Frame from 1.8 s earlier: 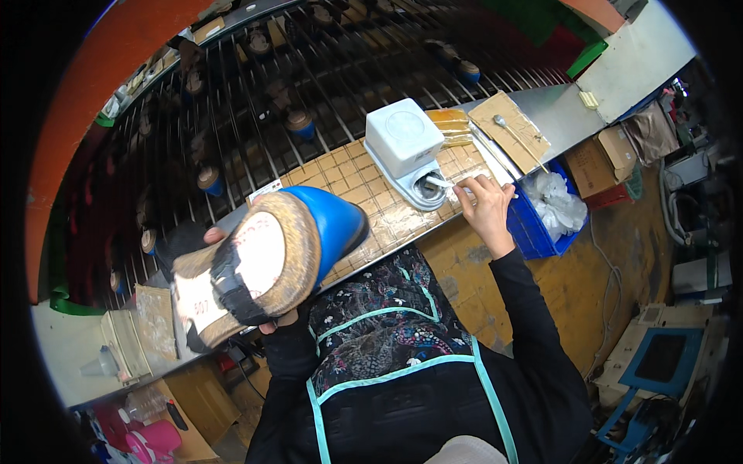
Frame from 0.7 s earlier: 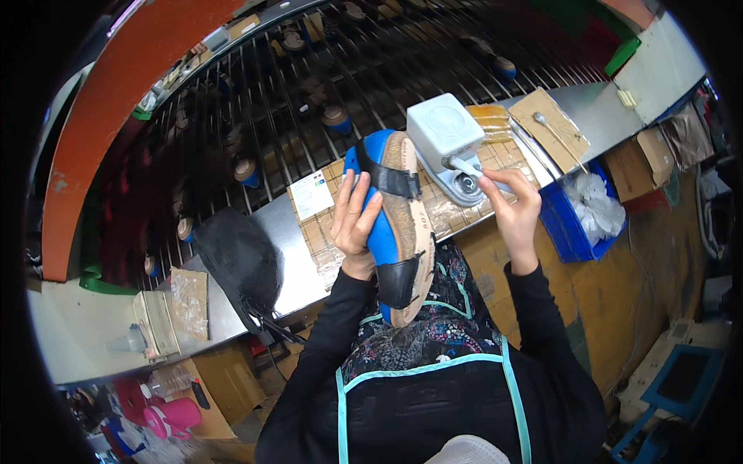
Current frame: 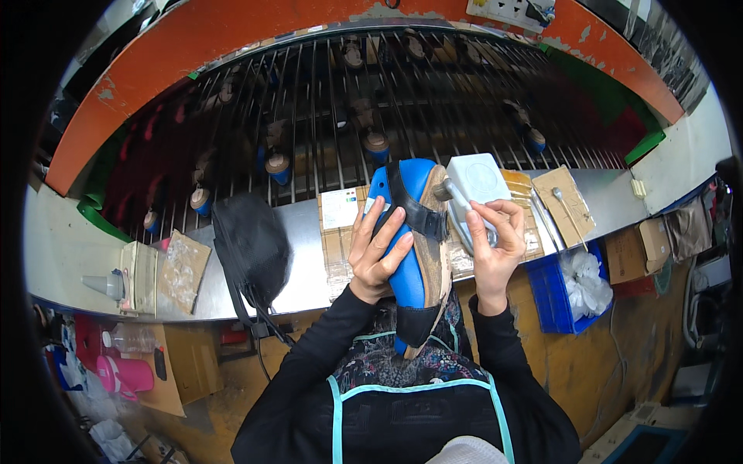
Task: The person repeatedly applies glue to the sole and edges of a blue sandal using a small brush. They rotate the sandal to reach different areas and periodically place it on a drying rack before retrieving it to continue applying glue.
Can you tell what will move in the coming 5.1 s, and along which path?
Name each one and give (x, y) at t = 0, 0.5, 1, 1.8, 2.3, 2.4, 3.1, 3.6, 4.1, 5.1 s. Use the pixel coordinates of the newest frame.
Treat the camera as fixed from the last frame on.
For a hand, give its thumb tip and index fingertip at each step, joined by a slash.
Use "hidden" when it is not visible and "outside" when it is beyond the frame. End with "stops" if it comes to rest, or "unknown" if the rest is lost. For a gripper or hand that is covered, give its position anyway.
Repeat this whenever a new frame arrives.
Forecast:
blue sandal with black straps: (416, 253) (415, 250) (414, 249) (409, 236) (403, 237) (402, 235) (393, 220) (403, 214) (389, 216) (397, 199)
small white glue brush: (460, 197) (457, 215) (456, 219) (450, 241) (440, 218) (439, 216) (440, 239) (456, 238) (433, 255) (440, 251)
left hand: (423, 250)/(411, 236) (410, 240)/(410, 236) (413, 236)/(412, 229) (409, 223)/(406, 212) (399, 224)/(405, 217) (398, 223)/(403, 217) (394, 203)/(392, 193) (402, 194)/(392, 178) (396, 202)/(371, 179) (395, 183)/(379, 156)
right hand: (466, 216)/(473, 204) (473, 226)/(480, 209) (472, 232)/(478, 216) (464, 253)/(467, 239) (458, 238)/(467, 222) (457, 235)/(466, 220) (454, 248)/(456, 234) (466, 244)/(469, 230) (444, 268)/(446, 255) (450, 263)/(455, 250)

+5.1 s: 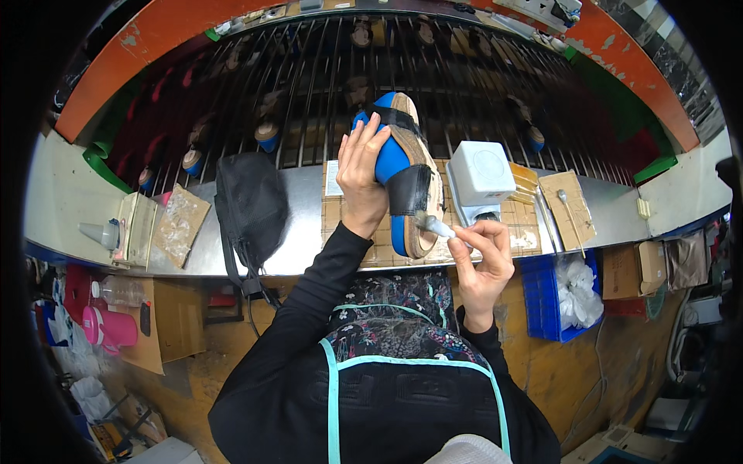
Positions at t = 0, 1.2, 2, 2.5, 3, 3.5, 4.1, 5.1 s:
blue sandal with black straps: (403, 172) (415, 179) (441, 207) (443, 236) (444, 252) (441, 256) (415, 242) (392, 228)
small white glue brush: (439, 227) (446, 216) (455, 200) (460, 216) (461, 201) (465, 231) (500, 230) (485, 220)
left hand: (403, 156)/(390, 126) (404, 167)/(399, 138) (430, 253)/(444, 220) (424, 297)/(449, 269) (424, 308)/(450, 279) (419, 315)/(444, 288) (408, 295)/(429, 261) (365, 192)/(400, 205)
right hand: (448, 241)/(455, 228) (448, 229)/(455, 215) (463, 207)/(466, 193) (467, 223)/(469, 209) (473, 209)/(474, 197) (473, 229)/(474, 217) (510, 239)/(511, 235) (496, 231)/(499, 227)

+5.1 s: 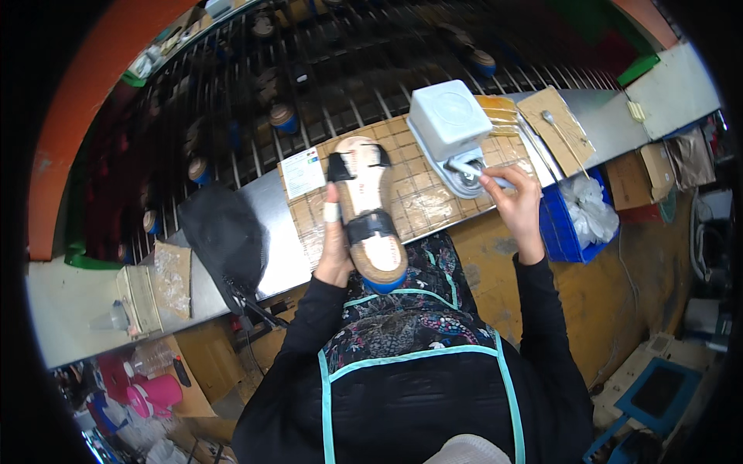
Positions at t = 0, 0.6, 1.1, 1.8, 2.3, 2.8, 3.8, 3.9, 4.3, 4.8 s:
blue sandal with black straps: (367, 212) (360, 216) (354, 218) (353, 218) (356, 217) (342, 212) (349, 205) (349, 205) (347, 206) (343, 207)
small white glue brush: (468, 171) (373, 186) (351, 159) (380, 183) (373, 184) (375, 212) (390, 218) (389, 216) (391, 229) (386, 223)
left hand: (323, 187)/(369, 182) (331, 218)/(362, 195) (324, 224)/(354, 203) (307, 192)/(353, 184) (319, 196)/(355, 184) (305, 193)/(342, 179) (318, 188)/(348, 181) (314, 186)/(347, 177) (307, 185)/(342, 166) (309, 192)/(338, 174)
right hand: (483, 179)/(486, 174) (398, 196)/(399, 180) (377, 170)/(376, 154) (401, 194)/(400, 180) (395, 197)/(396, 181) (396, 217)/(394, 203) (413, 224)/(411, 208) stops

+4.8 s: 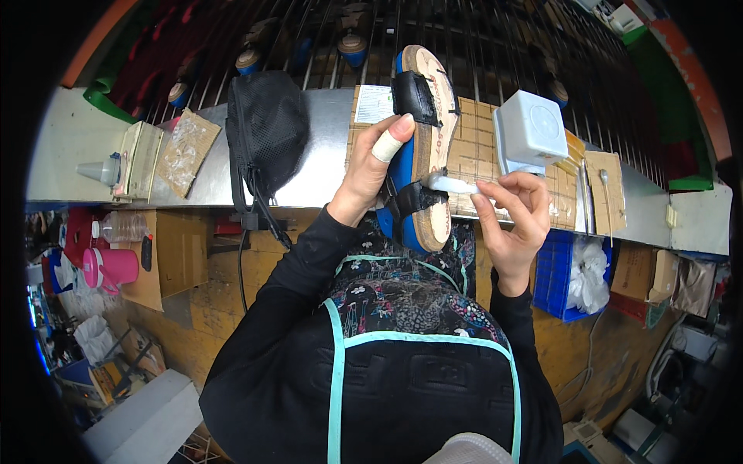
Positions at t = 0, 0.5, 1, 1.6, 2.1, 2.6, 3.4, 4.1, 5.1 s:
blue sandal with black straps: (419, 151) (416, 158) (404, 155) (407, 155) (415, 160) (428, 197) (444, 265) (443, 262) (448, 161)
small white glue brush: (454, 186) (447, 193) (452, 227) (449, 204) (456, 216) (452, 219) (452, 246) (452, 240) (482, 177)
left hand: (401, 118)/(424, 121) (389, 117)/(426, 127) (379, 113)/(410, 119) (392, 121)/(409, 129) (407, 105)/(428, 117) (431, 150)/(460, 155) (478, 218)/(484, 297) (478, 221)/(493, 298) (434, 115)/(456, 124)
right hand: (472, 201)/(481, 187) (467, 200)/(468, 186) (462, 238)/(463, 225) (463, 220)/(471, 207) (470, 220)/(474, 206) (469, 215)/(469, 199) (475, 232)/(468, 218) (474, 231)/(472, 217) (493, 199)/(503, 188)

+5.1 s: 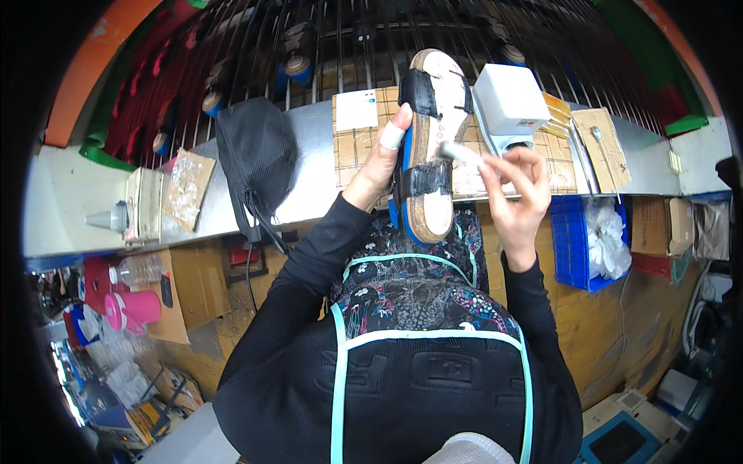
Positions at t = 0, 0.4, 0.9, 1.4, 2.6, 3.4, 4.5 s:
blue sandal with black straps: (430, 147) (410, 141) (418, 146) (396, 78) (381, 53) stops
blue sandal with black straps: (509, 52) (509, 52) (509, 52) (509, 52) (505, 47) (367, 150) (363, 162)
small white glue brush: (464, 155) (449, 170) (464, 82) (526, 152) (542, 31) (543, 179) (535, 172)
left hand: (402, 105)/(431, 111) (392, 115)/(407, 127) (386, 136)/(415, 122) (359, 71)/(415, 81) (352, 63)/(382, 73) (384, 186)/(385, 112) (349, 103)/(368, 81)
right hand: (480, 175)/(487, 162) (461, 186)/(464, 173) (482, 109)/(486, 99) (523, 162)/(526, 154) (512, 38)/(522, 40) (549, 191)/(549, 194) (545, 177)/(538, 187)

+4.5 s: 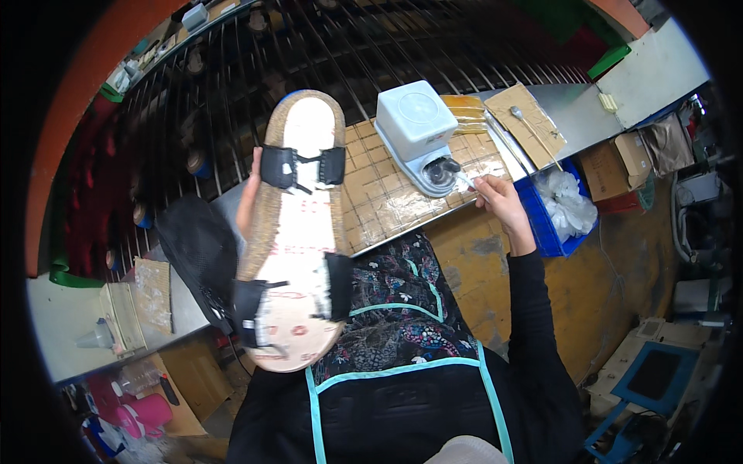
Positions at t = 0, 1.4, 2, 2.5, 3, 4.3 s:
blue sandal with black straps: (295, 230) (343, 219) (353, 222) (355, 208) (350, 205) (334, 194)
small white glue brush: (463, 177) (383, 156) (396, 173) (407, 156) (400, 176) (395, 218)
left hand: (260, 185)/(272, 154) (348, 205)/(331, 186) (356, 203)/(343, 181) (350, 183)/(343, 160) (344, 178)/(342, 157) (323, 163)/(305, 141)
right hand: (474, 179)/(471, 190) (408, 169)/(410, 152) (422, 184)/(424, 166) (431, 173)/(435, 156) (430, 191)/(433, 172) (413, 225)/(415, 209)

